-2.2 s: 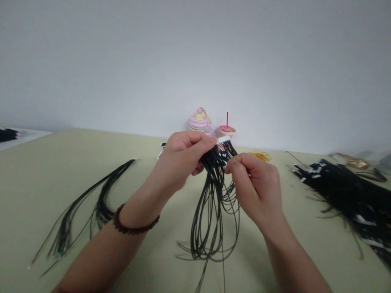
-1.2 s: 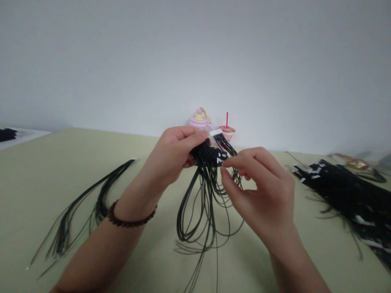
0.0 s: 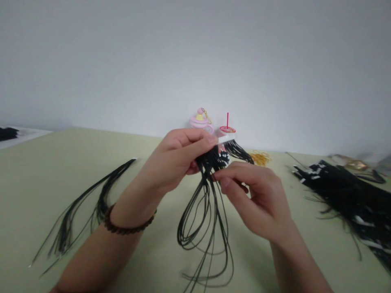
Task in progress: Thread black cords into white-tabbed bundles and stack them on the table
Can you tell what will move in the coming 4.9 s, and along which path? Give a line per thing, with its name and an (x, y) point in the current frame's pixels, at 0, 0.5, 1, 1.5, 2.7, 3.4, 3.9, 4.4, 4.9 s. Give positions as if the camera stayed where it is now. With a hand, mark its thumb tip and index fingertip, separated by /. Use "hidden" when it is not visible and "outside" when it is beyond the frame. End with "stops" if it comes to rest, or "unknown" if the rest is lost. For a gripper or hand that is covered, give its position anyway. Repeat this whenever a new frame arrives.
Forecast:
left hand: (220, 142)/(217, 155) (231, 149)/(225, 166) (219, 140)/(217, 151) (219, 135)/(219, 145) (219, 134)/(222, 147) (213, 134)/(215, 141) (218, 136)/(220, 146) (217, 135)/(220, 146) (215, 135)/(218, 146)
right hand: (223, 184)/(214, 190) (214, 183)/(220, 194) (218, 173)/(216, 180) (218, 180)/(217, 180) (260, 177)/(262, 174) unknown

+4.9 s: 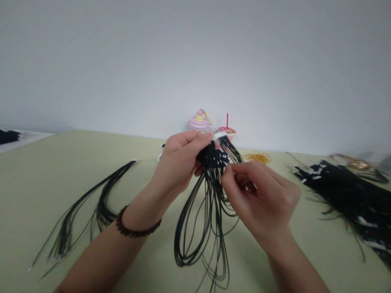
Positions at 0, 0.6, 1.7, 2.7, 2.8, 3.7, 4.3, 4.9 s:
left hand: (214, 137)/(218, 148) (221, 142)/(216, 156) (208, 132)/(210, 143) (224, 141)/(222, 154) (225, 141)/(223, 154) (230, 145)/(226, 159) (223, 142)/(219, 156) (212, 134)/(210, 145)
right hand: (231, 169)/(231, 179) (230, 168)/(228, 177) (232, 174)/(224, 163) (225, 182)/(215, 178) (222, 181)/(218, 178) (224, 172)/(219, 173) (226, 175)/(222, 172) unknown

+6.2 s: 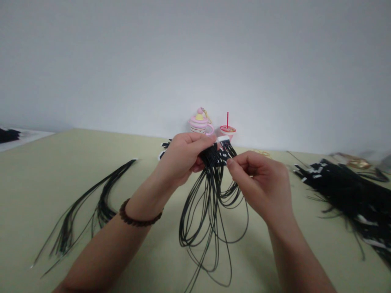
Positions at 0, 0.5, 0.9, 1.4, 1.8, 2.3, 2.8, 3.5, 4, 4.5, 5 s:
black cord bundle with two white tabs: (214, 177) (213, 176) (213, 176) (214, 176) (215, 177) (215, 176) (211, 170) (208, 173) (214, 173) (214, 165) (214, 176)
left hand: (217, 139)/(218, 150) (218, 138)/(218, 149) (219, 139)/(217, 150) (219, 140)/(216, 152) (222, 142)/(218, 153) (223, 144)/(219, 154) (214, 132)/(212, 144) (220, 138)/(219, 151) (227, 141)/(224, 153) (220, 134)/(218, 145) (227, 148)/(221, 160)
right hand: (230, 163)/(233, 174) (232, 163)/(233, 174) (229, 163)/(231, 174) (230, 161)/(229, 171) (231, 160)/(231, 171) (234, 158)/(232, 167) (233, 179)/(219, 164) (223, 180)/(211, 178) (215, 179)/(221, 186) (228, 168)/(213, 171) (211, 184)/(214, 192)

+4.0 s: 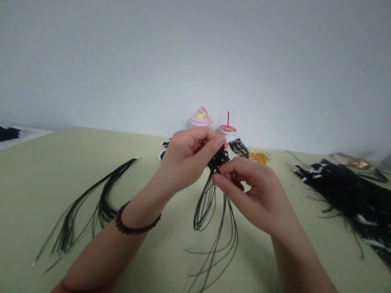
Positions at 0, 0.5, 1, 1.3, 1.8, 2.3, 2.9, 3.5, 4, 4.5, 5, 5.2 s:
black cord bundle with two white tabs: (216, 173) (215, 165) (216, 176) (217, 178) (218, 173) (217, 174) (218, 175) (218, 175) (218, 174) (217, 171) (214, 159) (214, 159)
left hand: (229, 141)/(225, 153) (222, 134)/(220, 145) (229, 149)/(222, 160) (232, 150)/(225, 163) (229, 144)/(223, 156) (229, 143)/(224, 155) (229, 146)/(225, 156) (229, 146)/(225, 157) (227, 145)/(222, 157) (226, 141)/(222, 152) (202, 119)/(205, 129) (205, 119)/(207, 129)
right hand: (217, 179)/(223, 186) (230, 168)/(215, 172) (213, 184)/(216, 193) (222, 184)/(225, 195) (228, 168)/(227, 188) (224, 187)/(219, 185) (230, 177)/(231, 174) (223, 188)/(222, 188) (232, 190)/(235, 194) (237, 185)/(238, 189) (225, 224)/(240, 242) (224, 209)/(229, 223)

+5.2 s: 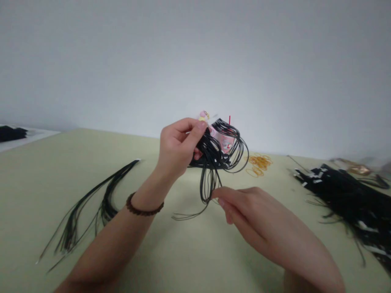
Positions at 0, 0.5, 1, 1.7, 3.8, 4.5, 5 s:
black cord bundle with two white tabs: (213, 160) (214, 163) (216, 166) (217, 171) (215, 171) (215, 175) (216, 176)
left hand: (205, 123)/(207, 132) (213, 127)/(214, 137) (218, 133)/(216, 144) (222, 145)/(224, 153) (218, 136)/(221, 146) (223, 140)/(220, 152) (224, 142)/(222, 154)
right hand: (222, 206)/(226, 219) (230, 196)/(213, 191) (224, 177)/(221, 176) (228, 182)/(233, 198) (323, 164)/(316, 142) (231, 161)/(230, 167) (232, 161)/(230, 169)

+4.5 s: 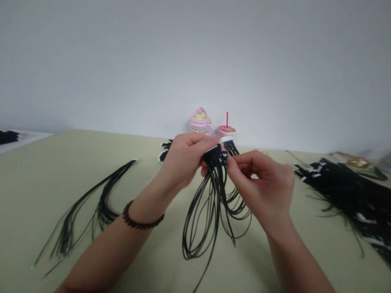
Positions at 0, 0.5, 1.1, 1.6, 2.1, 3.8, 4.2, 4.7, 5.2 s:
left hand: (223, 139)/(220, 152) (224, 141)/(222, 153) (225, 144)/(222, 157) (220, 136)/(219, 149) (225, 140)/(222, 153) (218, 133)/(214, 149) (224, 142)/(221, 153) stops
right hand: (232, 160)/(231, 167) (233, 160)/(231, 169) (231, 161)/(228, 160) (218, 176)/(216, 174) (222, 182)/(222, 187) (294, 169)/(302, 171) (236, 166)/(238, 177) (234, 165)/(234, 173) (234, 163)/(234, 171)

